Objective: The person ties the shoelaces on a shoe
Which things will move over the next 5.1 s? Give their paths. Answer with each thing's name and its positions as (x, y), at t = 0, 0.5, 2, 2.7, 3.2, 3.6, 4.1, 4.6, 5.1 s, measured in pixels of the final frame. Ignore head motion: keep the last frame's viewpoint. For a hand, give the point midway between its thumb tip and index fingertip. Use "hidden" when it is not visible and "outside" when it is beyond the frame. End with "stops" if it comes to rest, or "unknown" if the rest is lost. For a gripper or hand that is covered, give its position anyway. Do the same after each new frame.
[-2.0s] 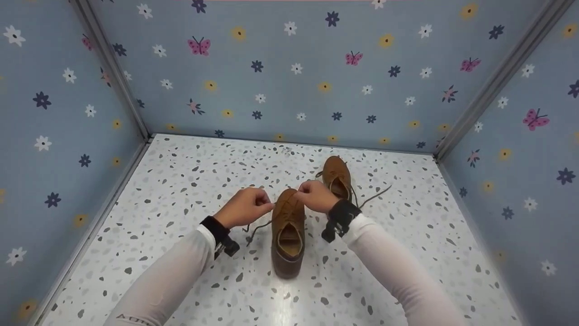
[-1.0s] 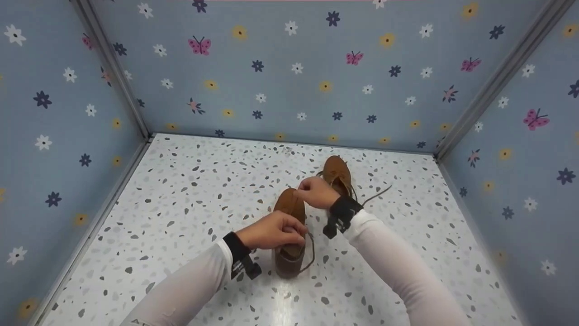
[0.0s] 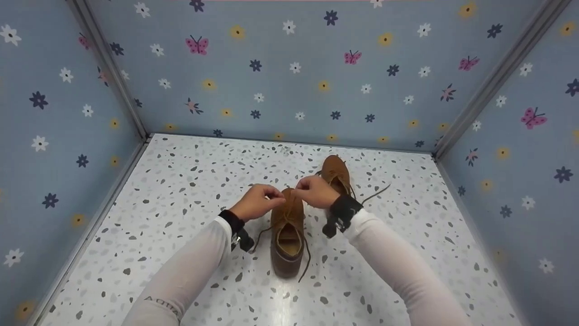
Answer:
left hand: (278, 196) (282, 194) (274, 198) (271, 201) (270, 203) (266, 208) (264, 212) (266, 214) (270, 218)
right hand: (289, 191) (287, 191) (288, 223) (292, 218) (292, 218) (294, 214) (284, 212) stops

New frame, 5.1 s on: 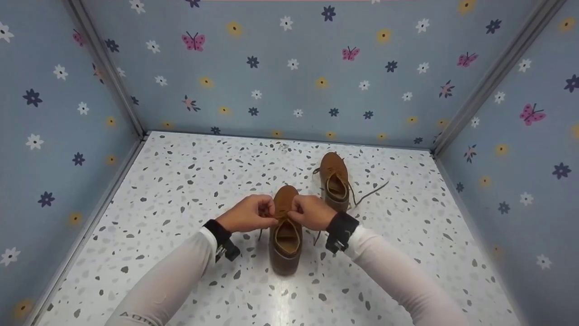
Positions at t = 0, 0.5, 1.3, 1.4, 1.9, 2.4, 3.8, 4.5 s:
left hand: (268, 215) (269, 219) (269, 220) (269, 219) (270, 220) (272, 223) (279, 209) (276, 208)

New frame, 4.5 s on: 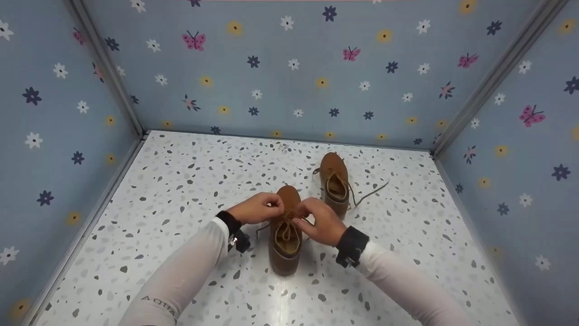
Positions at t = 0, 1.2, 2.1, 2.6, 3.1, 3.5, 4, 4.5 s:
left hand: (276, 208) (277, 207) (264, 205) (264, 205) (264, 204) (264, 204) (272, 198) (274, 190)
right hand: (288, 215) (298, 209) (309, 206) (310, 212) (311, 208) (312, 210) (303, 199) (305, 192)

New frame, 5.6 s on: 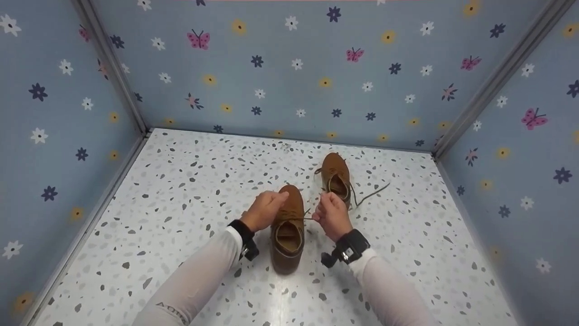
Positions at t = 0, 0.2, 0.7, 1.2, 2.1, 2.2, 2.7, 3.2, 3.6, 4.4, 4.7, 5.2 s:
brown suede lace-up shoe: (288, 230) (288, 230) (287, 229) (288, 229) (287, 229) (287, 229) (288, 229) (287, 229) (273, 208) (237, 185) stops
left hand: (275, 198) (273, 197) (270, 200) (274, 212) (274, 221) (275, 221) (272, 220) (269, 218) (254, 201) (220, 176) (224, 177) (255, 179)
right hand: (317, 194) (317, 195) (319, 205) (318, 210) (328, 203) (330, 199) stops

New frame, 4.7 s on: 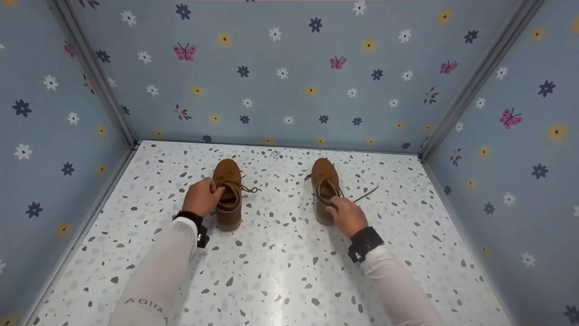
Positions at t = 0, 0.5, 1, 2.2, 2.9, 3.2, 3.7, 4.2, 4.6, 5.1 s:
brown suede lace-up shoe: (326, 190) (323, 191) (309, 211) (301, 233) (301, 234) (301, 233) (301, 233) (302, 234) (301, 233) (302, 226)
left hand: (213, 186) (244, 187) (282, 202) (285, 228) (285, 230) (285, 230) (286, 220) (284, 216) (279, 212) (280, 211)
right hand: (321, 201) (321, 201) (307, 220) (311, 237) (321, 214) (325, 204) (324, 200) (320, 200) (320, 202) (321, 197)

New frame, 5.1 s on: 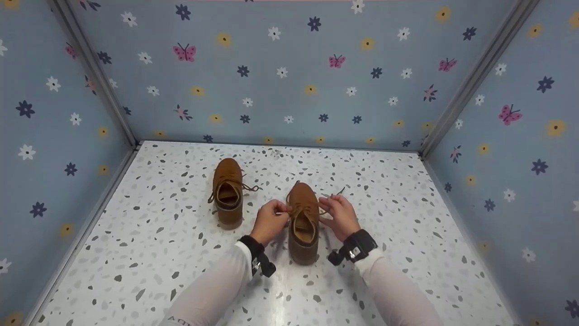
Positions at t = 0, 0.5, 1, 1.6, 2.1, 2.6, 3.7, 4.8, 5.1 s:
left hand: (281, 209) (281, 200) (283, 195) (281, 177) (284, 170) (304, 172) (307, 193) stops
right hand: (322, 195) (322, 195) (325, 193) (335, 180) (347, 166) (328, 159) (315, 149) (307, 158) (312, 172)

